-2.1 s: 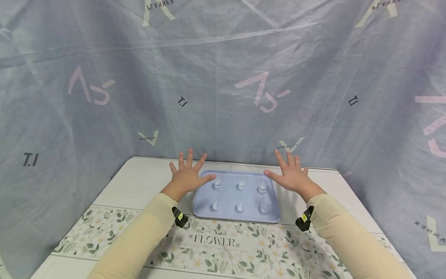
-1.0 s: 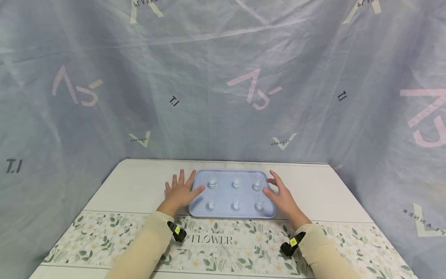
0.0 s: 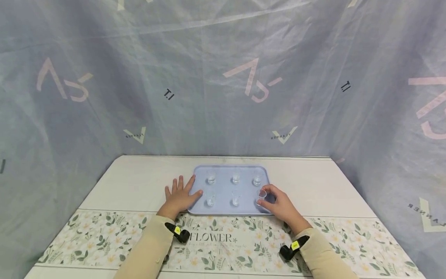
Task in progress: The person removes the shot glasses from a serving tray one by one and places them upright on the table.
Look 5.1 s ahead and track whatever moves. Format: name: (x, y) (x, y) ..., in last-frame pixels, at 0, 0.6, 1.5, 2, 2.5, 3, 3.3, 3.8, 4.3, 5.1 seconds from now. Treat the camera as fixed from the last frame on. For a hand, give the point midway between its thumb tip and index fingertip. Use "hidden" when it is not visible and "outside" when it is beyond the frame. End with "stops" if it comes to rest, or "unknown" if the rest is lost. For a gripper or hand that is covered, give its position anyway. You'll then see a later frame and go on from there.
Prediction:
clear shot glass: (261, 199) (273, 184) (287, 177) stops
right hand: (260, 198) (273, 183) (287, 175) (287, 175) (289, 172) (288, 164) (285, 162) (275, 164) (261, 170) (257, 176)

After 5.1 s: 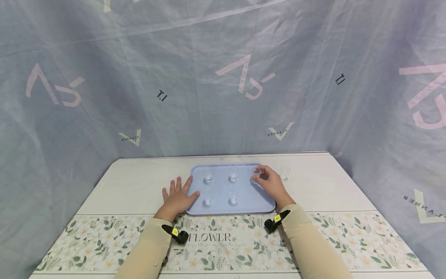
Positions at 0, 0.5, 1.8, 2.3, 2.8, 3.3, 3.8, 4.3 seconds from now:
clear shot glass: (256, 175) (260, 173) (296, 159) (298, 164) (301, 167) (303, 169) stops
right hand: (255, 174) (259, 170) (296, 154) (300, 159) (303, 164) (307, 166) (307, 165) (305, 158)

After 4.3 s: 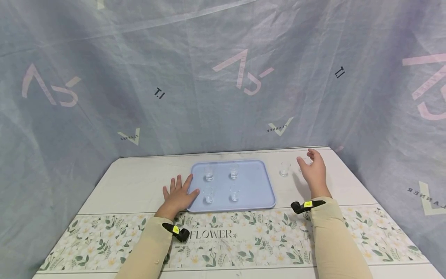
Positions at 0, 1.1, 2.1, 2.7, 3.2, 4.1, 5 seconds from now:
right hand: (306, 153) (288, 152) (275, 155) (269, 157) (262, 159) (239, 169) (234, 168)

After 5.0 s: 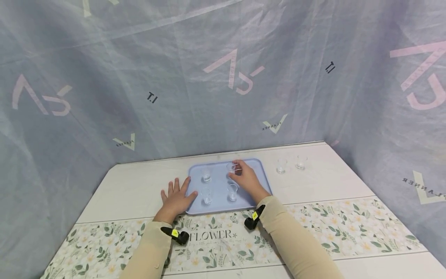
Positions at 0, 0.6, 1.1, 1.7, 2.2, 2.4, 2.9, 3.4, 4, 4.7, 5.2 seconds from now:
clear shot glass: (231, 170) (231, 171) (233, 171) (246, 172) (259, 176) (263, 177) (272, 177) (279, 175) (288, 175) (291, 173) (292, 174)
right hand: (231, 168) (231, 170) (233, 170) (243, 172) (256, 176) (260, 175) (269, 176) (278, 173) (288, 171) (291, 171) (292, 171)

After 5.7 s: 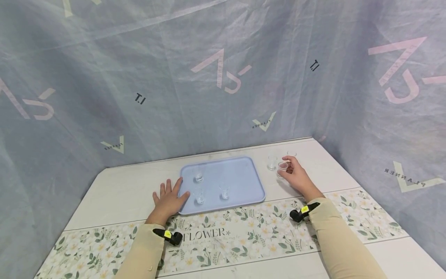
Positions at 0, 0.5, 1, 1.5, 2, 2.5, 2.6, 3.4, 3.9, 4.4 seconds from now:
right hand: (282, 165) (280, 158) (264, 154) (250, 153) (242, 156) (240, 159) (241, 158) (245, 154) (227, 168) (224, 185)

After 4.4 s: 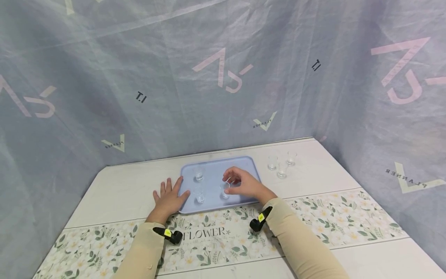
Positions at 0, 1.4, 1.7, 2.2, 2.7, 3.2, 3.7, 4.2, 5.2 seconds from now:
clear shot glass: (225, 190) (245, 170) (249, 171) (253, 173) (258, 174) (260, 173) (266, 172) (275, 173) (278, 172)
right hand: (224, 184) (243, 168) (248, 168) (253, 169) (259, 169) (262, 168) (268, 168) (276, 168) (280, 167)

